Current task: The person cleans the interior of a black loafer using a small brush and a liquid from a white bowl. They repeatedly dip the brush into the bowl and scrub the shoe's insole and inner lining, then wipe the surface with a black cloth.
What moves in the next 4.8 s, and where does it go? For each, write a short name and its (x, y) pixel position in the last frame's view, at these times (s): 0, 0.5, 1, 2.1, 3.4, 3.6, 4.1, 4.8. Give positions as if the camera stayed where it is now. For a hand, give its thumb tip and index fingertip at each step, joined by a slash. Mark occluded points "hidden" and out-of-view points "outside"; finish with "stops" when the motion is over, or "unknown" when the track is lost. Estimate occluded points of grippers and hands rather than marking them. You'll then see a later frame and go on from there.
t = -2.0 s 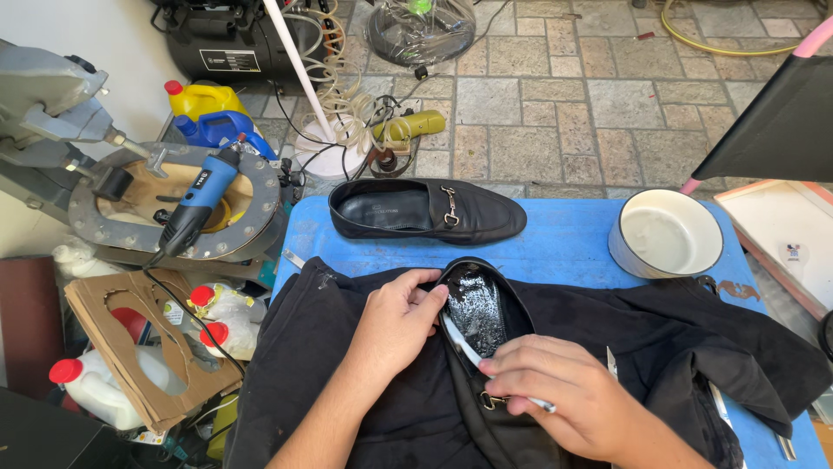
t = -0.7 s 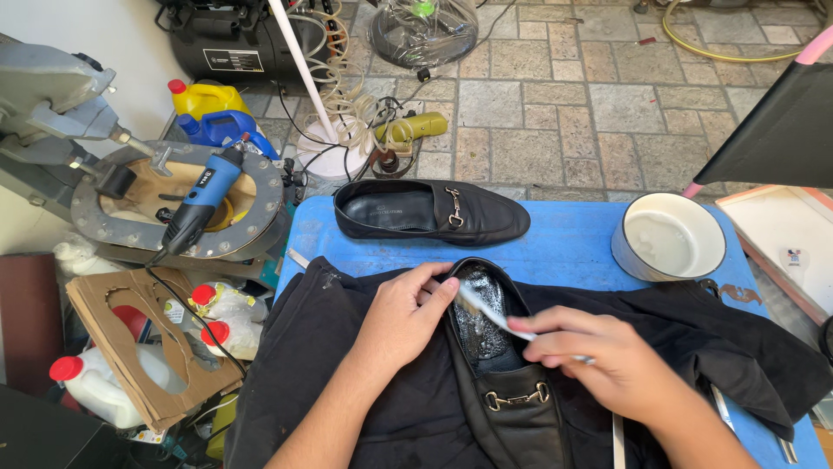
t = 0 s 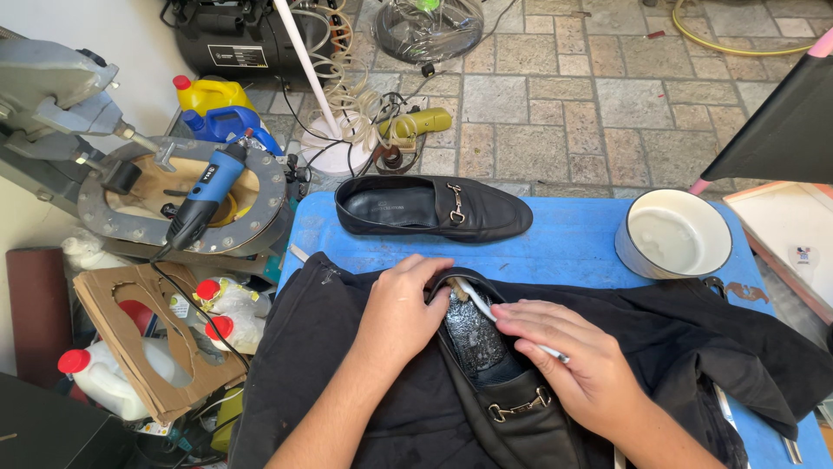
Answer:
white toothbrush: (510, 323) (506, 326) (522, 313) (524, 320) (525, 339) (550, 340) (530, 325) (510, 324)
left hand: (449, 290)/(449, 264) (435, 285)/(437, 269) (445, 264)/(457, 248) (438, 262)/(475, 264) (447, 263)/(477, 267) (447, 263)/(477, 266) (461, 265)/(477, 260) (440, 267)/(477, 254)
right hand: (519, 347)/(504, 320) (519, 356)/(508, 334) (558, 342)/(546, 342) (547, 340)/(543, 351) (565, 341)/(548, 347) (570, 346)/(555, 345) (556, 357)/(544, 341) (551, 360)/(529, 343)

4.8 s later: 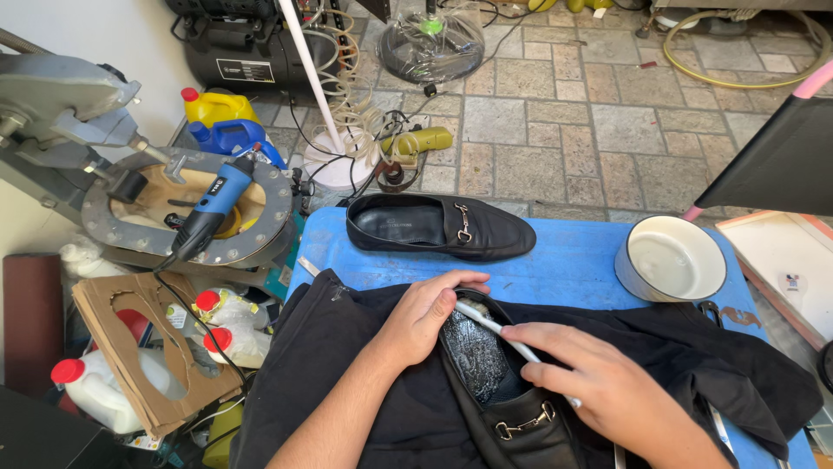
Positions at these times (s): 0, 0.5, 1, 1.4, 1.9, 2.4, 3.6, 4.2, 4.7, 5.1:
black loafer with metal buckle: (508, 397) (510, 397) (503, 405) (507, 405) (509, 400) (477, 408) (499, 359) stops
white toothbrush: (517, 347) (552, 337) (507, 358) (505, 355) (523, 332) (652, 338) hidden outside stops
black cloth: (625, 339) (625, 339) (625, 339) (625, 339) (625, 339) (625, 339) (570, 426) (561, 418) stops
left hand: (451, 290)/(484, 277) (446, 286)/(487, 283) (440, 298)/(490, 285) (441, 302)/(488, 287) (443, 298)/(488, 281) (429, 307)/(437, 301) (403, 327)/(399, 303) (374, 322)/(425, 283) (435, 369)/(435, 289) (434, 404)/(427, 276)
right hand: (556, 384)/(536, 366) (580, 360)/(560, 344) (520, 381)/(500, 377) (529, 374)/(516, 368) (552, 354)/(541, 355) (680, 362)/(658, 352) (746, 389)/(800, 384) (760, 388)/(758, 381) (768, 391)/(777, 372) (749, 401)/(742, 397)

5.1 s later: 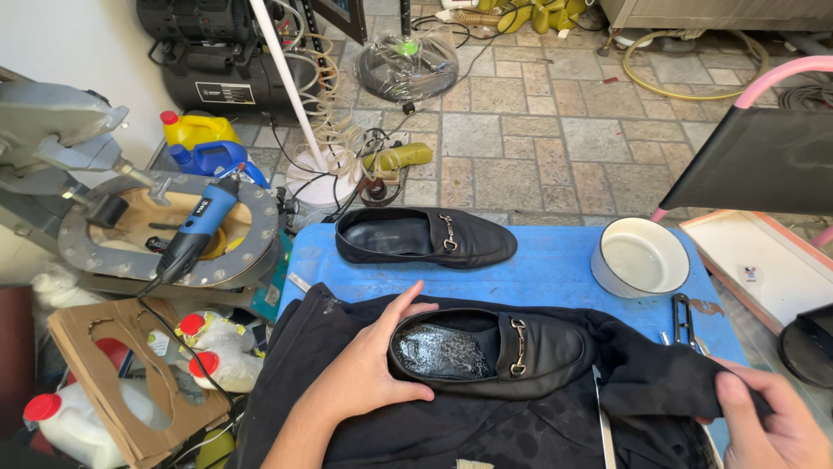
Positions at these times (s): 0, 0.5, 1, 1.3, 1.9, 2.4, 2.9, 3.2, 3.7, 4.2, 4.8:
black loafer with metal buckle: (492, 352) (495, 363) (438, 388) (490, 349) (509, 330) (508, 329) (508, 329) (512, 321) (512, 323) stops
black cloth: (553, 417) (530, 428) (533, 409) (547, 417) (393, 370) stops
left hand: (432, 401)/(420, 279) (439, 394)/(425, 282) (366, 392)/(358, 358) (443, 389)/(421, 335) (473, 429)/(440, 303) (475, 424)/(435, 302) (473, 422)/(436, 304) (478, 424)/(433, 303) (476, 418)/(434, 299) (472, 411)/(437, 298) (481, 421)/(442, 299)
right hand: (722, 381)/(716, 379) (566, 413)/(589, 324) (586, 392)/(585, 354) (647, 358)/(665, 328) (504, 429)/(453, 400) (453, 445)/(451, 370) (460, 443)/(450, 360) (501, 407)/(486, 343) (486, 402)/(451, 354) (502, 412)/(460, 404) (510, 403)/(505, 376)

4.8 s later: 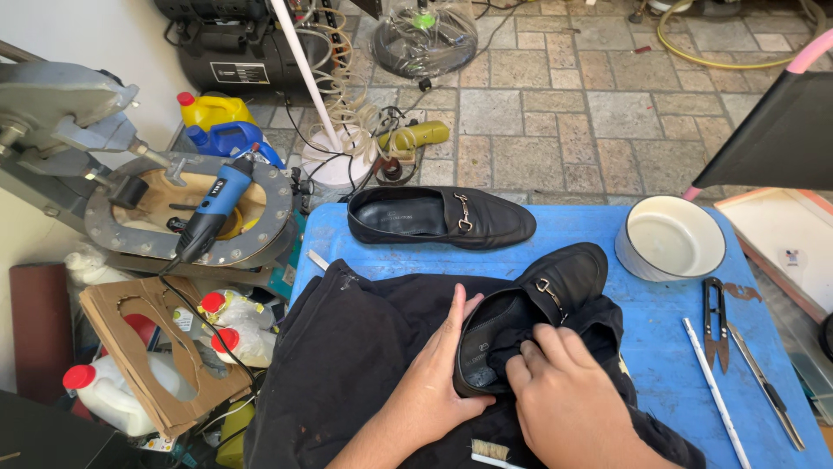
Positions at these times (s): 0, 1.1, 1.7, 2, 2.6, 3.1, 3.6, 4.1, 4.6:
black loafer with metal buckle: (531, 313) (532, 325) (520, 333) stops
white toothbrush: (497, 460) hidden (536, 468) (748, 396) (767, 259) (770, 275) (774, 309) (510, 361) (480, 389)
black cloth: (397, 354) (592, 379) (603, 406) stops
left hand: (494, 406)/(455, 281) (501, 420)/(467, 361) (464, 321)/(474, 304) (468, 314)/(481, 300) (470, 309)/(486, 298) (472, 310)/(487, 299) (471, 311)/(484, 299) (469, 308)/(487, 296) (460, 294)/(491, 290)
right hand: (524, 389)/(520, 361) (713, 367)/(740, 377) outside/(648, 458) (779, 404)/(776, 402) (796, 259)/(769, 252) (770, 287)/(763, 275) (813, 340)/(797, 319) (509, 403)/(500, 381) (489, 406)/(492, 395)

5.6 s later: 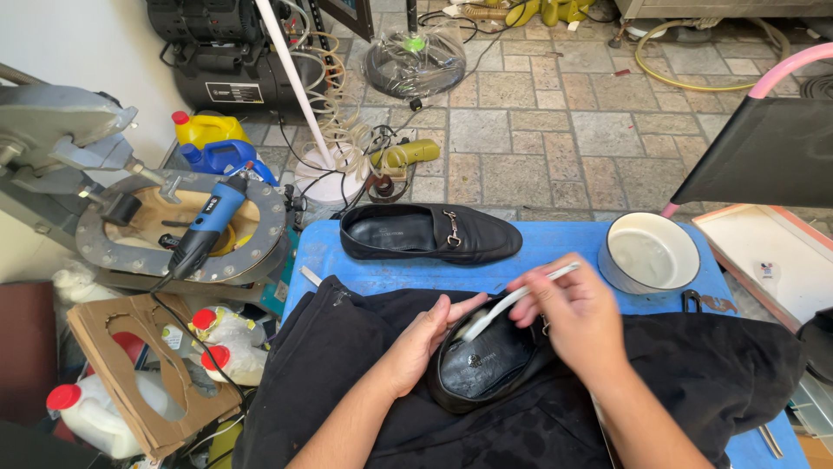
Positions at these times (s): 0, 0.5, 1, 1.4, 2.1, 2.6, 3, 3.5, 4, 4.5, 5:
black loafer with metal buckle: (505, 349) (507, 343) (508, 342) (513, 341) (515, 336) (517, 333) (518, 334) (511, 341) (515, 329) (510, 331) (508, 328)
white toothbrush: (518, 296) (536, 303) (543, 311) (546, 318) (717, 266) (740, 258) (768, 255) (582, 326) (511, 355) (523, 337) (532, 329)
right hand: (538, 275)/(537, 280) (546, 286)/(549, 293) (555, 297)/(554, 305) (553, 300)/(558, 315) (771, 261)/(770, 276) (774, 247)/(767, 256) (796, 258)/(794, 253) (618, 322)/(608, 313) (503, 380)/(510, 365) (515, 360)/(518, 348) (544, 336)/(540, 336)

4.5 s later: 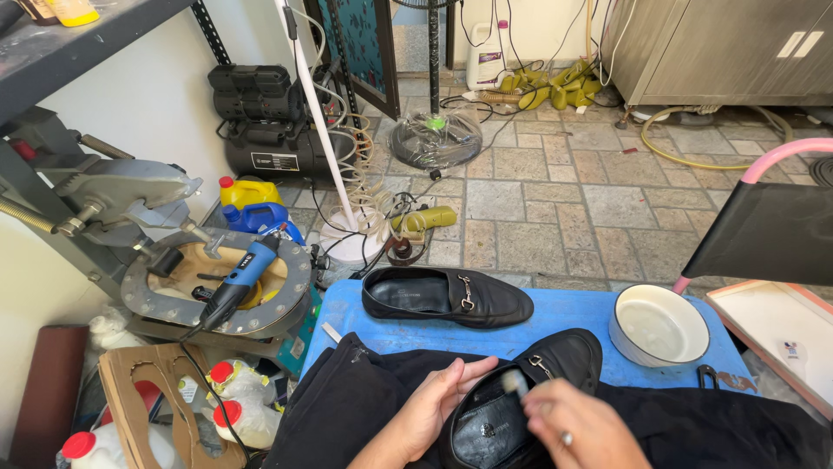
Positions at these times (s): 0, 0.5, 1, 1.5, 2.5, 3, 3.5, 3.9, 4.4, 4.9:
black loafer with metal buckle: (523, 397) (522, 394) (527, 387) (527, 379) (534, 378) (529, 377) (529, 379) (523, 398) (527, 413) (511, 392)
white toothbrush: (536, 405) (545, 397) (514, 394) (508, 391) (507, 390) (521, 396) (516, 402) (558, 385) (713, 345) (737, 360)
left hand: (457, 361)/(496, 364) (458, 357)/(501, 364) (461, 354)/(505, 361) (461, 352)/(506, 358) (459, 350)/(504, 359) (454, 348)/(501, 358) (453, 354)/(498, 359) (484, 375)/(492, 355) (463, 423)/(502, 382) (462, 425)/(478, 368)
right hand: (529, 429)/(531, 416) (557, 405)/(553, 405) (542, 384)/(531, 388) (535, 381)/(526, 382) (509, 415)/(508, 404) (534, 405)/(526, 395) (531, 401)/(520, 395) (580, 383)/(576, 386) (747, 350)/(746, 348) (751, 353)/(745, 353)

